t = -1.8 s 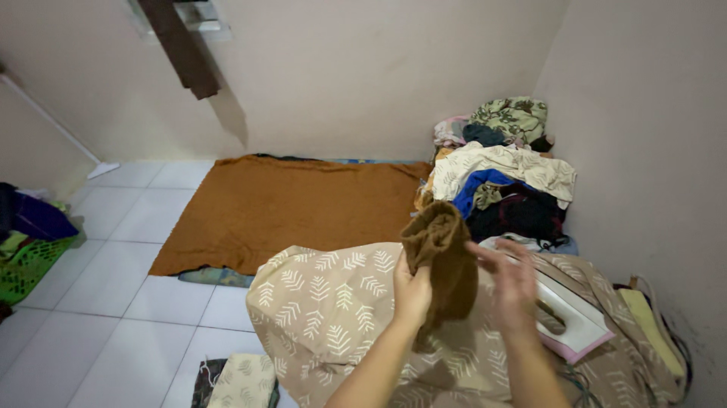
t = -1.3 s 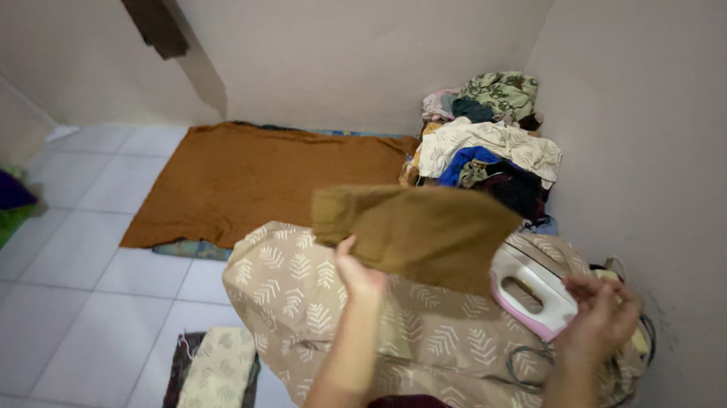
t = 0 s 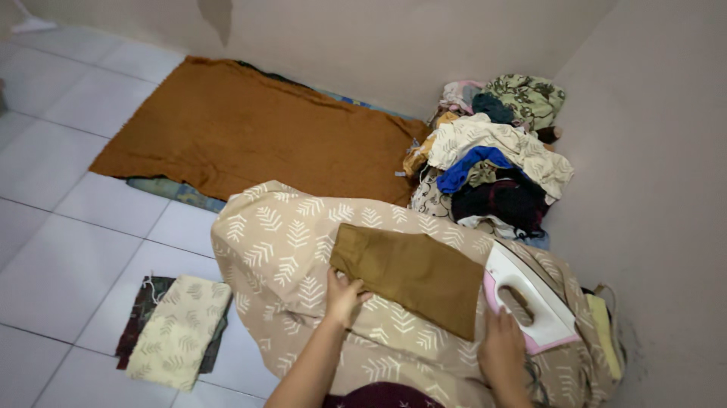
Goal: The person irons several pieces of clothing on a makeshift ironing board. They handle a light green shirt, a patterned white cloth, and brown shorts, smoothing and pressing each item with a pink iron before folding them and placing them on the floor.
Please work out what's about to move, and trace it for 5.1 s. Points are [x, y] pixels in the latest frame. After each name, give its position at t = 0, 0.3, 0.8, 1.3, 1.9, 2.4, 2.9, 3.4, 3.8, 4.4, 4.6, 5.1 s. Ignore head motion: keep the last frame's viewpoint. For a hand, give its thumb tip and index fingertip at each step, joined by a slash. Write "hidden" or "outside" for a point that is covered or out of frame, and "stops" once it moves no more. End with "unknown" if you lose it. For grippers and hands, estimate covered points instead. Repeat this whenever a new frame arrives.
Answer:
brown shorts: [411, 275] [409, 280] [409, 280] [409, 280] [409, 280] [414, 276] [494, 229] [466, 270] [444, 276] [432, 269] stops
pink and white iron: [527, 300] [534, 310] [480, 291] [445, 273] [481, 290] [527, 307] [547, 305] [546, 306] [548, 306] [547, 305] [543, 306] [548, 308]
left hand: [362, 278]/[344, 258] [356, 281]/[327, 267] [352, 242]/[345, 241] [351, 247]/[347, 254] [351, 246]/[346, 253] [357, 244]/[348, 246] [523, 192]/[518, 172] [395, 279]/[413, 272] [379, 261]/[377, 254] [475, 243]/[474, 236] [445, 220]/[432, 203] [372, 251]/[362, 244]
right hand: [493, 329]/[490, 304] [501, 320]/[509, 301] [491, 288]/[498, 272] [451, 267]/[457, 257] [487, 285]/[496, 275] [534, 301]/[553, 301] [558, 303]/[576, 303] [556, 306]/[578, 302] [556, 304]/[577, 304] stops

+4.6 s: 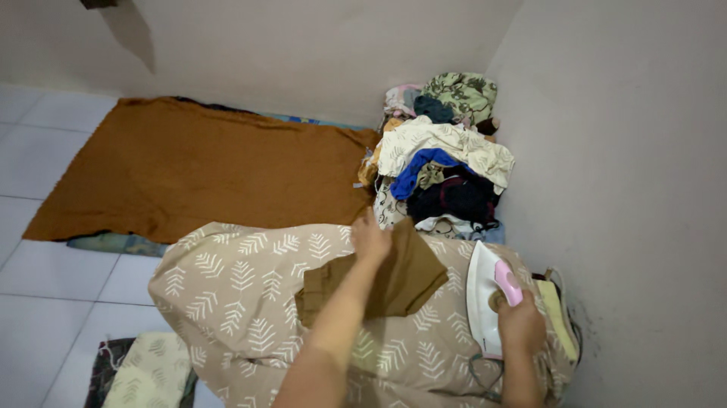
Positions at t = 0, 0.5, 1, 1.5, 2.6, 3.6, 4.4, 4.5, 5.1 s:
brown shorts: [381, 278] [377, 279] [367, 278] [393, 288] [395, 299] [377, 289] [348, 303] [353, 305] [346, 293]
pink and white iron: [492, 298] [496, 301] [494, 300] [519, 282] [446, 307] [497, 308] stops
left hand: [386, 229]/[371, 214] [315, 276]/[304, 271] [429, 294]/[420, 262] [416, 318]/[416, 290] [343, 285]/[343, 263] [314, 258]/[310, 257] [436, 344]/[438, 321] [440, 340]/[435, 319] [316, 270]/[309, 261]
right hand: [501, 299]/[520, 293] [499, 299]/[521, 297] [507, 304]/[524, 298] [534, 289]/[551, 281] [455, 308]/[460, 296] [501, 304]/[521, 298] [498, 307]/[518, 297] stops

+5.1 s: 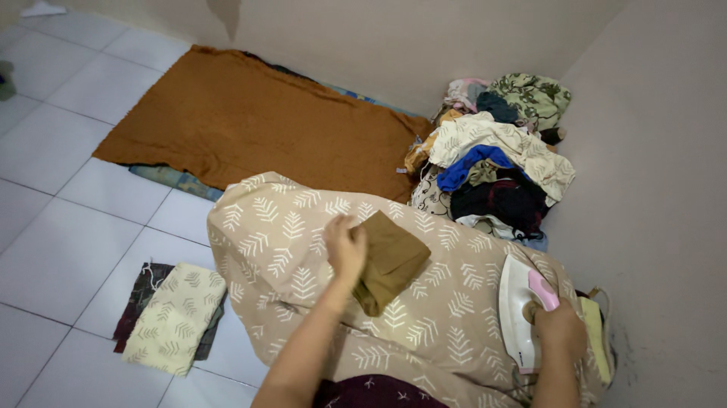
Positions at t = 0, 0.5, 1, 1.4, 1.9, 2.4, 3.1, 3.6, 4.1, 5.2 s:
brown shorts: [389, 261] [377, 255] [422, 261] [408, 269] [397, 272] [411, 271] [271, 256] [142, 289] [164, 322] hidden
pink and white iron: [527, 309] [527, 310] [525, 307] [507, 292] [424, 255] [477, 291] [509, 271] [510, 276] [511, 280] [527, 316]
left hand: [363, 233]/[358, 223] [418, 263]/[403, 235] [387, 232]/[408, 235] [378, 254]/[377, 255] [375, 258]/[371, 262] [383, 257]/[377, 260] [243, 265]/[243, 257] [119, 309]/[111, 304] [171, 351]/[162, 354] [432, 257]/[425, 229]
right hand: [533, 310]/[554, 303] [533, 308]/[555, 304] [533, 306]/[553, 304] [508, 282]/[524, 273] [421, 228]/[440, 223] [482, 269]/[501, 268] [472, 258]/[486, 261] unknown

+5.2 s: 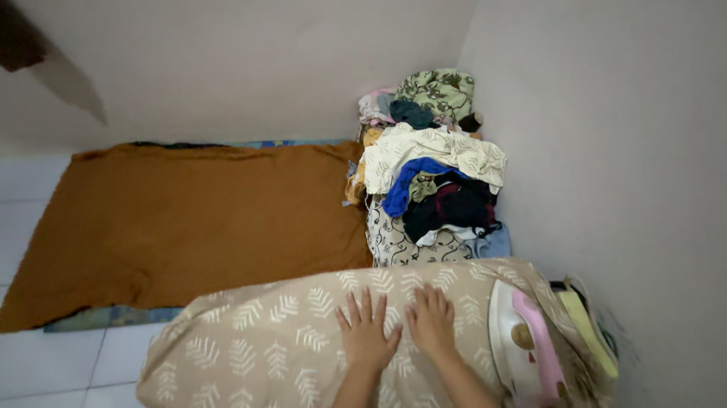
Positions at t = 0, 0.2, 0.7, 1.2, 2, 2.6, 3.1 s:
blue garment: [411, 181] [411, 181] [411, 181] [423, 175] [485, 112] [409, 330] [366, 392]
left hand: [400, 326]/[382, 293] [395, 302]/[377, 275] [380, 279]/[360, 259] [377, 278]/[357, 256] [382, 285]/[366, 261] [408, 358]/[401, 351] [273, 368]/[285, 347]
right hand: [408, 310]/[418, 289] [406, 262]/[415, 248] [397, 221]/[402, 208] [434, 170]/[433, 169] [574, 149]/[576, 93] [400, 363]/[434, 322] [504, 328]/[497, 320]

